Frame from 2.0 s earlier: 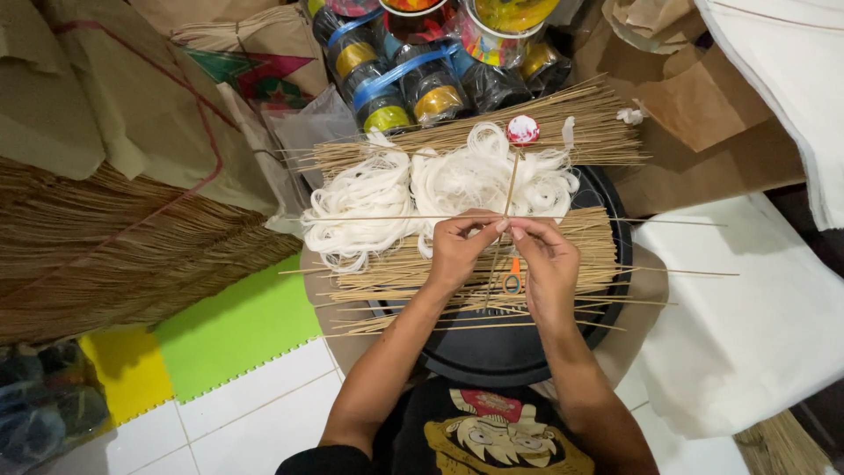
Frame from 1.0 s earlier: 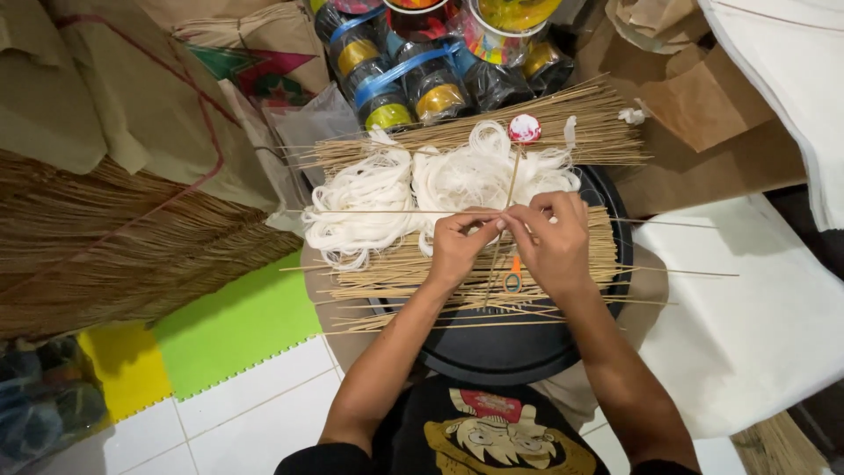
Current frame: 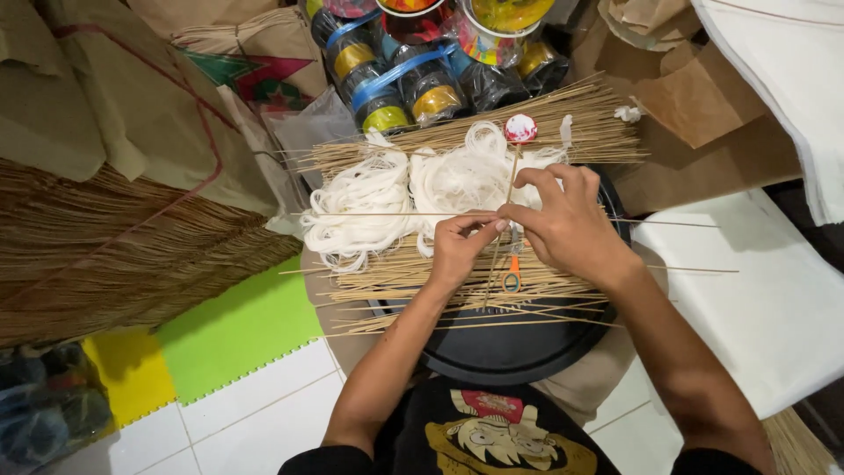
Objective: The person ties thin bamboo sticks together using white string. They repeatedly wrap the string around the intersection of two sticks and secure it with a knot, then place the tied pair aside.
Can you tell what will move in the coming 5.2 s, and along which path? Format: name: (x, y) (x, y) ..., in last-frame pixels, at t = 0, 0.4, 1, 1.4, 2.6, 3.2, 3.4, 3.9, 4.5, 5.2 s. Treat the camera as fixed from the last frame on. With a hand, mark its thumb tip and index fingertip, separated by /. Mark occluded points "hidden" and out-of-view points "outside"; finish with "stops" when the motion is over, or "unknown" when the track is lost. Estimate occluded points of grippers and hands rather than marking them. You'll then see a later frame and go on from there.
thin strand of white string: (502, 218) (505, 218) (515, 226) (508, 224) (509, 208) (515, 224) (520, 218) (514, 212) (519, 216) (618, 176)
left hand: (509, 227)/(503, 219) (511, 226)/(505, 218) (507, 221)/(502, 215) (507, 222)/(503, 215) (512, 227)/(507, 219) (505, 223)/(500, 217) (509, 228)/(504, 222) (512, 234)/(509, 224) (519, 237)/(518, 228) (499, 226)/(502, 222)
right hand: (517, 215)/(511, 214) (529, 219)/(505, 212) (523, 235)/(529, 232) (512, 232)/(512, 220) (510, 198)/(509, 193) (529, 231)/(527, 225) (533, 221)/(530, 217) (523, 203)/(520, 201) (517, 213)/(510, 216) (727, 120)/(731, 112)

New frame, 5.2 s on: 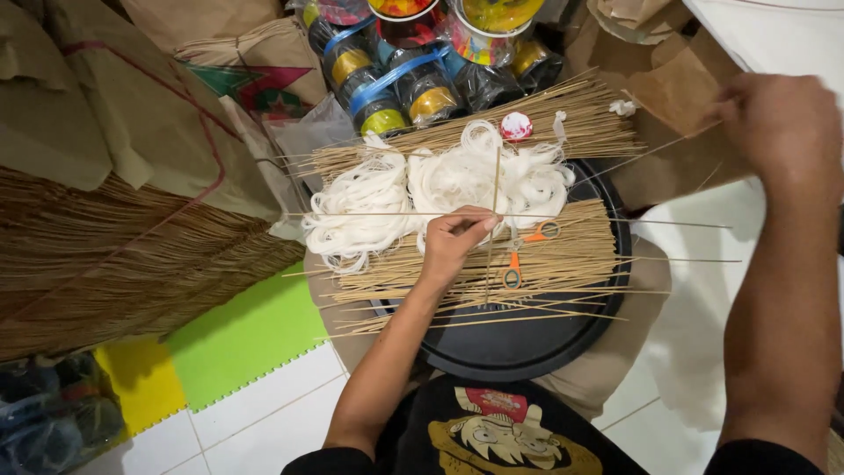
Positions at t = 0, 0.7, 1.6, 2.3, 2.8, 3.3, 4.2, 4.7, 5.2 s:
crossed pair of thin bamboo sticks: (494, 215) (441, 203) (487, 197) (510, 198) (527, 187) (524, 192) (524, 195) stops
thin strand of white string: (609, 169) (557, 161) (495, 200) (506, 202) (505, 207) (510, 198) (522, 172) (520, 179) (518, 195)
left hand: (493, 222)/(496, 219) (445, 211)/(445, 206) (489, 208)/(486, 203) (503, 213)/(495, 198) (491, 217)/(490, 220) (494, 203)/(499, 198) (517, 155)/(519, 155) (516, 163)/(513, 162) (505, 201)/(509, 188)
right hand: (716, 109)/(720, 101) (660, 133)/(660, 136) (493, 218)/(499, 191) (512, 197)/(508, 191) (527, 186)/(527, 180) (525, 194)/(525, 183) (519, 204)/(528, 190) stops

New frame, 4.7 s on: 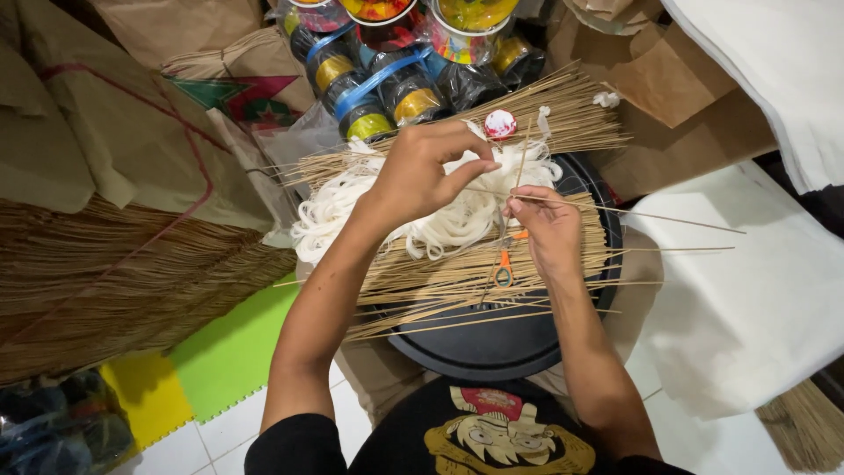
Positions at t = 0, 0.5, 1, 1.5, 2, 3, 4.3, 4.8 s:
thin strand of white string: (505, 178) (506, 194) (511, 197) (513, 197) (514, 197) (511, 198) (511, 198) (512, 206)
left hand: (497, 164)/(493, 162) (491, 201)/(495, 187) (496, 194)/(490, 202) (494, 191)/(494, 203) (495, 192)/(494, 203) (493, 191)/(491, 202) (495, 191)/(494, 201) (504, 206)/(501, 205)

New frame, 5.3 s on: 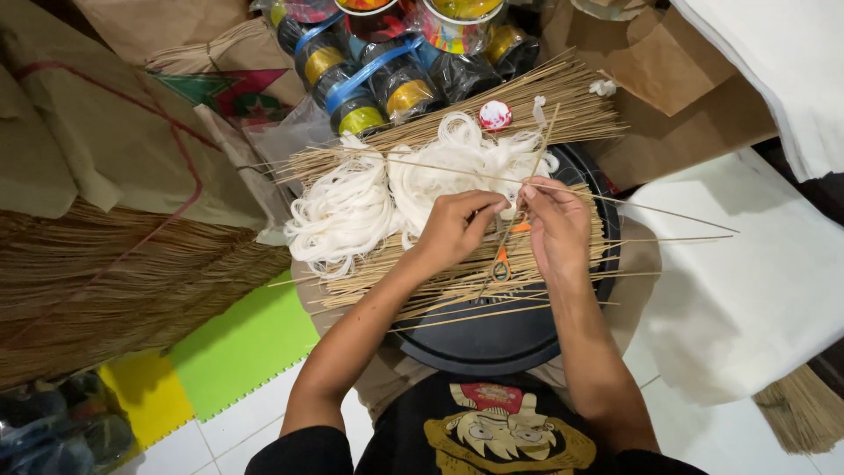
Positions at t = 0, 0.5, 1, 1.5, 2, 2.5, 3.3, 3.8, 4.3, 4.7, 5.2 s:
crossed pair of thin bamboo sticks: (529, 185) (521, 187) (551, 176) (651, 147) (648, 98) (638, 144) (604, 180) (559, 207) (542, 223) (540, 229) (540, 239)
thin strand of white string: (516, 199) (511, 204) (502, 181) (512, 132) (498, 88) (494, 106) (526, 173) (543, 208) (539, 212) (541, 215) (545, 223)
left hand: (497, 205)/(510, 204) (485, 221)/(502, 216) (459, 191)/(462, 187) (389, 111)/(390, 121) (363, 78)/(366, 85) (365, 67)/(366, 77) (341, 46)/(325, 3) (531, 204)/(539, 209) (542, 208)/(533, 202) (548, 203)/(544, 199) (555, 213)/(558, 209)
right hand: (525, 192)/(528, 181) (519, 193)/(524, 181) (543, 182)/(552, 173) (641, 156)/(654, 149) (640, 106)/(652, 96) (634, 153)/(639, 137) (601, 189)/(601, 176) (555, 213)/(558, 199) (532, 230)/(533, 216) (531, 246)/(530, 230) (528, 257)/(523, 244)

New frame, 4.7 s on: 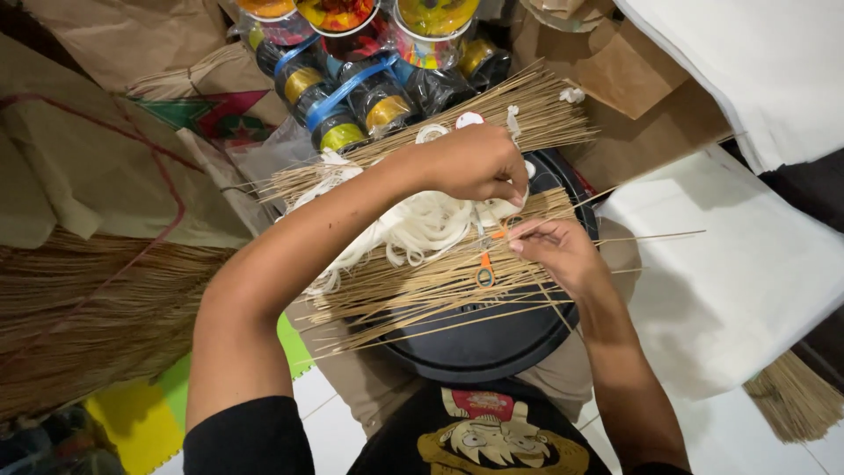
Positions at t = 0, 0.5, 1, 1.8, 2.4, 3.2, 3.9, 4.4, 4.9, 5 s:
crossed pair of thin bamboo sticks: (520, 232) (520, 242) (530, 240) (520, 227) (532, 214) (525, 209) (534, 204) (539, 202) (533, 204) (532, 204)
thin strand of white string: (518, 218) (523, 226) (524, 229) (515, 234) (519, 227) (515, 227) (520, 214) (519, 213) (520, 200) (520, 200)
left hand: (524, 205)/(519, 203) (530, 216)/(533, 211) (517, 218)/(518, 219) (509, 238)/(514, 239) (503, 231)/(510, 233) (499, 242)/(507, 247) (501, 225)/(505, 217) (495, 222)/(501, 218) (500, 203)/(505, 199) (501, 201)/(506, 197)
right hand: (512, 249)/(510, 233) (510, 260)/(504, 247) (530, 249)/(528, 237) (524, 236)/(521, 221) (535, 224)/(531, 208) (530, 217)/(516, 200) (536, 215)/(522, 194) (546, 210)/(528, 189) (539, 214)/(522, 193) (539, 214)/(522, 193)

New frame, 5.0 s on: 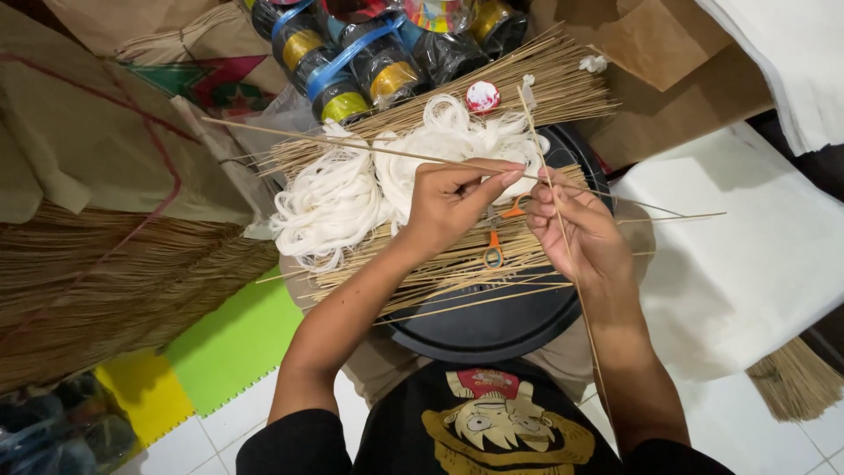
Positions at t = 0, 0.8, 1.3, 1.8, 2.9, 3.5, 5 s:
thin strand of white string: (535, 178) (542, 180) (542, 184) (540, 185) (536, 185) (538, 199) (530, 182)
left hand: (517, 179)/(523, 175) (525, 183)/(535, 175) (524, 184)/(538, 177) (524, 188)/(537, 181) (511, 186)/(520, 179) (516, 208)/(522, 193) (497, 186)/(512, 183)
right hand: (554, 193)/(536, 171) (556, 197)/(541, 177) (553, 200)/(539, 181) (552, 199)/(536, 185) (554, 191)/(549, 175) (555, 195)/(558, 178) (549, 193)/(544, 177)

